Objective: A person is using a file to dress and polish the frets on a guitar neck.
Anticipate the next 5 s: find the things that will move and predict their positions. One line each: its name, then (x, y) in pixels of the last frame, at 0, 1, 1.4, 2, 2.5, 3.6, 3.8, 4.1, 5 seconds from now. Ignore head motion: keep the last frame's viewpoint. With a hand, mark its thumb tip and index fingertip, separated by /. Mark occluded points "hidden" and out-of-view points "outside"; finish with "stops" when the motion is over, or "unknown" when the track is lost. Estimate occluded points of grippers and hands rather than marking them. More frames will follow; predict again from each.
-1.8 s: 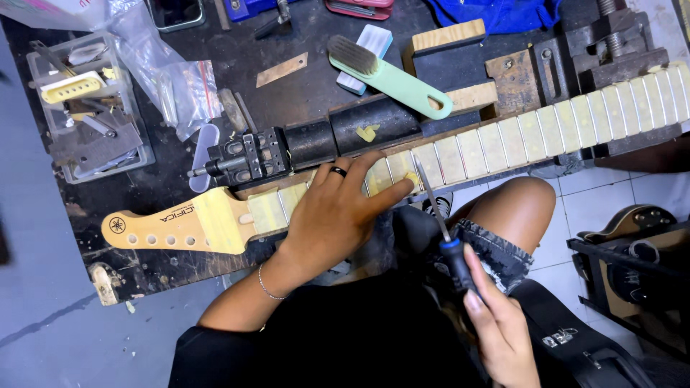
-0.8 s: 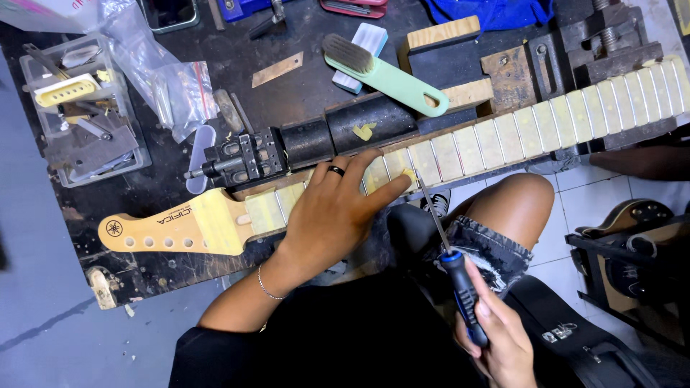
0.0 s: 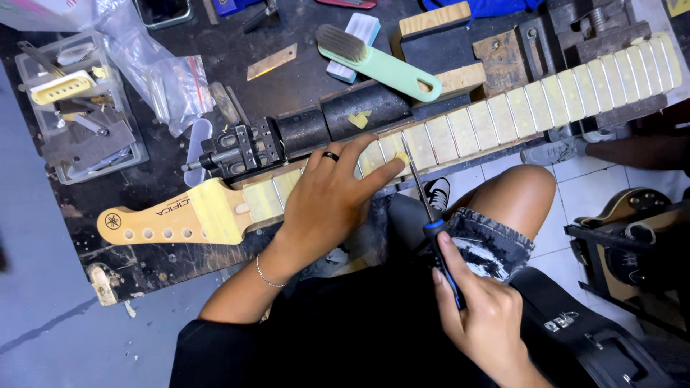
fret file with black and blue handle: (434, 227) (430, 192) (455, 258) (435, 258) (422, 270) (268, 296) (299, 293) (296, 314) (340, 301)
left hand: (351, 180)/(394, 161) (365, 187)/(397, 159) (369, 179)/(397, 158) (377, 180)/(394, 145) (369, 194)/(368, 154) (207, 349)/(200, 326) (156, 348)/(119, 330) (231, 341)/(255, 308) (285, 309)/(275, 272)
right hand: (442, 273)/(447, 239) (442, 252)/(448, 208) (466, 258)/(455, 252) (445, 294)/(445, 257) (444, 295)/(436, 259) (303, 316)/(290, 290) (325, 318)/(316, 288) (326, 335)/(314, 303) (377, 333)/(361, 294)

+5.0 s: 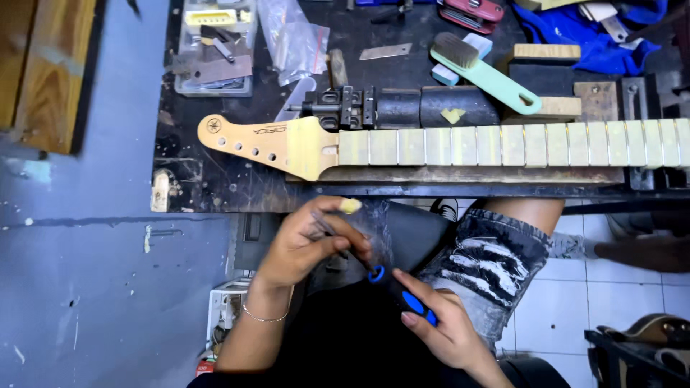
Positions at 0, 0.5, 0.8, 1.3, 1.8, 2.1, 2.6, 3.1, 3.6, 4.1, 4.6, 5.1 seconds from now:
fret file with black and blue handle: (377, 275) (457, 272) (513, 234) (502, 249) (505, 215) (510, 223) (504, 222) (502, 214) (501, 228) (498, 196) (504, 228) (500, 201)
left hand: (342, 244)/(345, 207) (377, 173)/(380, 140) (467, 176)/(483, 151) (439, 148)/(493, 154) (438, 149)/(494, 150) (443, 152)/(495, 147) (466, 157)/(491, 145) (453, 153)/(489, 144) (439, 160)/(490, 143) stops
right hand: (407, 315)/(398, 276) (485, 316)/(487, 276) (525, 286)/(531, 248) (506, 301)/(514, 263) (511, 268)/(517, 231) (533, 263)/(525, 228) (505, 275)/(515, 237) (495, 263)/(508, 229) (497, 272)/(511, 237) (494, 252)/(512, 214) (504, 270)/(515, 234) (498, 256)/(512, 219)

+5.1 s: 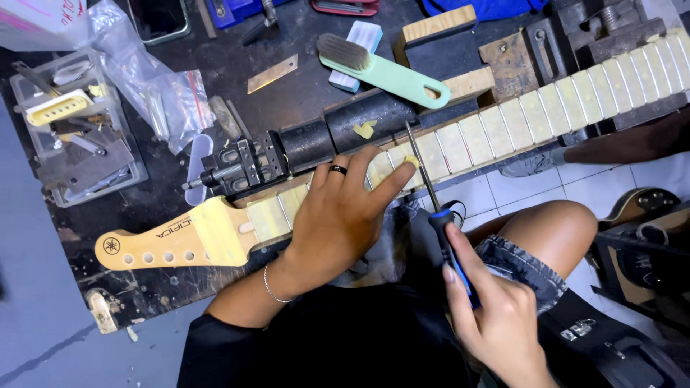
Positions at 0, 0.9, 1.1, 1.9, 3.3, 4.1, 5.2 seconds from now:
fret file with black and blue handle: (441, 218) (446, 227) (452, 244) (446, 224) (444, 221) (448, 238) (463, 258)
left hand: (367, 194)/(407, 167) (367, 198)/(408, 167) (369, 197)/(408, 170) (379, 193)/(411, 171) (375, 194)/(408, 172) (373, 198)/(409, 171) (359, 195)/(413, 180)
right hand: (456, 278)/(458, 235) (461, 281)/(462, 239) (467, 299)/(468, 255) (463, 283)/(463, 240) (457, 284)/(456, 239) (460, 288)/(461, 249) (489, 310)/(481, 264)

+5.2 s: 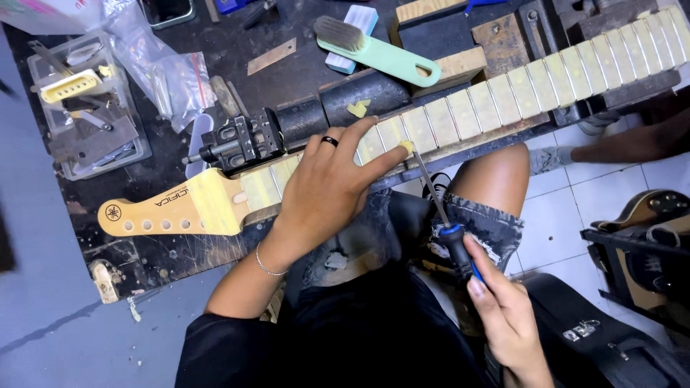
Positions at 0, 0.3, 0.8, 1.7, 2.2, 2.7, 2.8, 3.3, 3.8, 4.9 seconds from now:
fret file with black and blue handle: (451, 232) (434, 178) (436, 230) (416, 201) (423, 224) (414, 188) (428, 222) (412, 189) (414, 201) (412, 191)
left hand: (348, 163)/(400, 147) (352, 159)/(399, 145) (379, 175)/(369, 119) (366, 169)/(377, 154) (364, 165)/(375, 150) (361, 164)/(375, 147) (362, 166)/(375, 148) (363, 166)/(375, 144) (358, 166)/(374, 147) (360, 167)/(373, 150)
right hand: (473, 281)/(468, 238) (463, 226)/(454, 184) (461, 283)/(454, 230) (432, 265)/(434, 210) (434, 277)/(437, 221) (438, 247)/(435, 194) (448, 268)/(442, 216) (431, 247)/(431, 197) (429, 265)/(433, 209) (425, 257)/(429, 200)

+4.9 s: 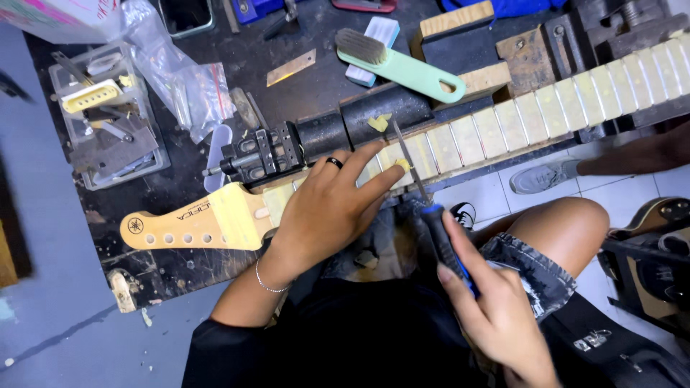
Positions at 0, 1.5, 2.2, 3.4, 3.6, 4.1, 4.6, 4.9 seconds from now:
fret file with black and blue handle: (431, 211) (448, 235) (439, 224) (429, 264) (426, 264) (441, 272) (422, 273) (413, 273)
right hand: (445, 279)/(449, 221) (459, 287)/(462, 232) (451, 276)/(453, 225) (430, 303)/(437, 261) (429, 303)/(435, 262) (446, 319)/(456, 277) (431, 319)/(434, 275) (423, 318)/(426, 272)

